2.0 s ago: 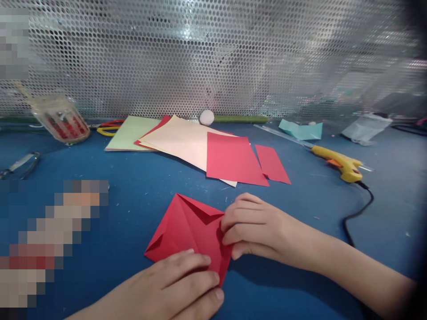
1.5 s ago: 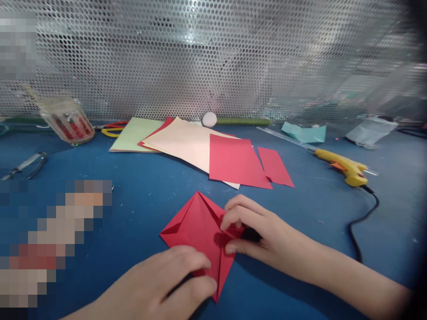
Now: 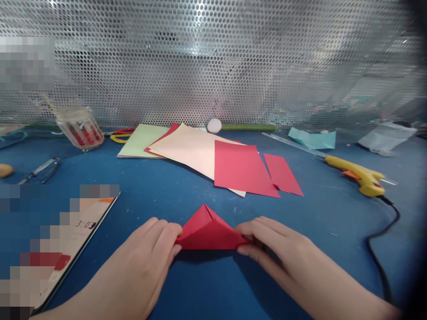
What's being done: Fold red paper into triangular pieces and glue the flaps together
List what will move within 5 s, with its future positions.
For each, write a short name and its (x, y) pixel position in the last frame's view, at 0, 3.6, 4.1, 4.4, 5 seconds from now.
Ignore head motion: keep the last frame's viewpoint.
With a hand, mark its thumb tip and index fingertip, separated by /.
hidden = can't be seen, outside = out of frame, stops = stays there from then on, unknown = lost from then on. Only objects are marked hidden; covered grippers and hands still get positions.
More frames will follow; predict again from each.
folded red paper: (207, 232) (213, 254) (211, 258) stops
left hand: (168, 242)/(180, 244) (182, 290)/(205, 270) (186, 282)/(192, 269) (182, 280)/(194, 271) (171, 274)/(183, 263)

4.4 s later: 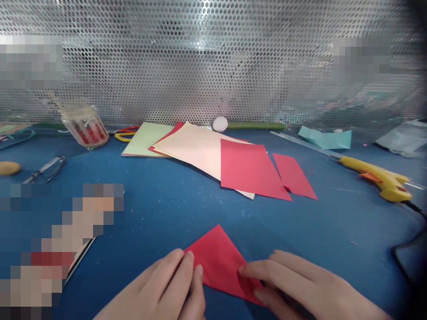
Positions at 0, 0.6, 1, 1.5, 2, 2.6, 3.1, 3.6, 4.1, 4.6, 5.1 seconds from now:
folded red paper: (220, 266) (220, 265) (221, 258) (231, 273) (225, 277) (227, 277) (225, 276) (227, 276) (222, 274) (224, 275) (224, 277)
left hand: (188, 289)/(200, 278) (177, 281)/(189, 268) (168, 275)/(198, 251) (184, 247)/(191, 276) (172, 237)/(182, 254) (202, 306)/(227, 289) outside (199, 318)/(230, 299) outside/(228, 312) (217, 304)/(213, 284) (196, 265)/(203, 282)

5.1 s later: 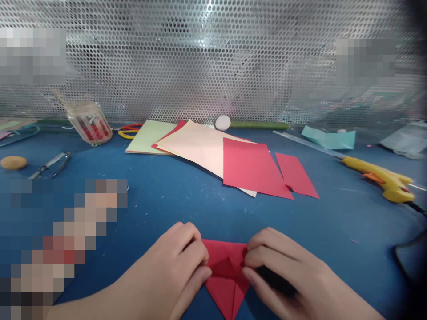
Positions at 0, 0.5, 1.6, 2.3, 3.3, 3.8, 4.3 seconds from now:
left hand: (199, 258)/(205, 275) (192, 256)/(203, 270) (208, 281)/(217, 269) (213, 284)/(230, 251) (201, 283)/(218, 262) (189, 287)/(215, 264) (176, 285)/(205, 268)
right hand: (250, 256)/(244, 278) (251, 255)/(253, 283) (246, 262)/(235, 262) (253, 269)/(226, 251) unknown

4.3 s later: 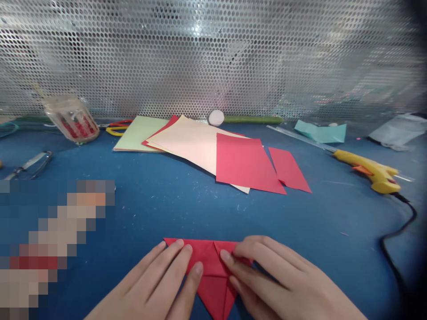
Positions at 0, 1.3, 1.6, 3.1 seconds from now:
left hand: (165, 291)/(196, 270) (175, 295)/(197, 280) (172, 294)/(193, 276) (179, 289)/(206, 257)
right hand: (243, 262)/(222, 267) (247, 268)/(240, 294) (244, 263)/(244, 296) (244, 272)/(219, 266)

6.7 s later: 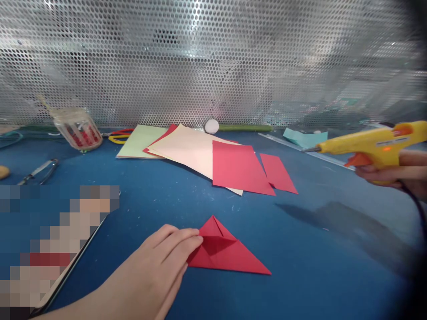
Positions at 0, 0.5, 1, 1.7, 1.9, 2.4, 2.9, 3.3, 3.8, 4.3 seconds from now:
folded red paper: (220, 250) (214, 243) stops
yellow hot glue gun: hidden (280, 194) (256, 214) (260, 220) (260, 221) (262, 222) (263, 222) (264, 222) (266, 220) (274, 220)
left hand: (169, 262)/(204, 245) (176, 251)/(203, 234) (176, 253)/(201, 234) (176, 253)/(202, 240) (176, 251)/(203, 246) (176, 255)/(202, 252) (177, 256)/(203, 254) (193, 258)/(203, 240) (175, 256)/(202, 253) (175, 254)/(201, 251)

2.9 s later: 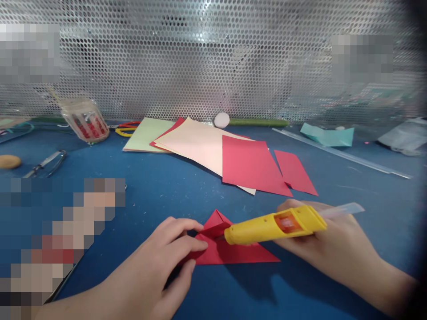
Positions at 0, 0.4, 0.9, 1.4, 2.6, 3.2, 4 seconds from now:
yellow hot glue gun: (278, 225) (279, 225) (281, 223) (291, 223) (287, 234) (289, 227) (280, 227)
left hand: (183, 256)/(211, 256) (200, 259)/(211, 241) (181, 255)/(210, 255) stops
right hand: (267, 218)/(278, 226) (270, 223)/(280, 226) (276, 221)/(281, 223) (282, 219)/(290, 223) (275, 223)/(284, 231) (275, 218)/(286, 229) (268, 217)/(285, 232)

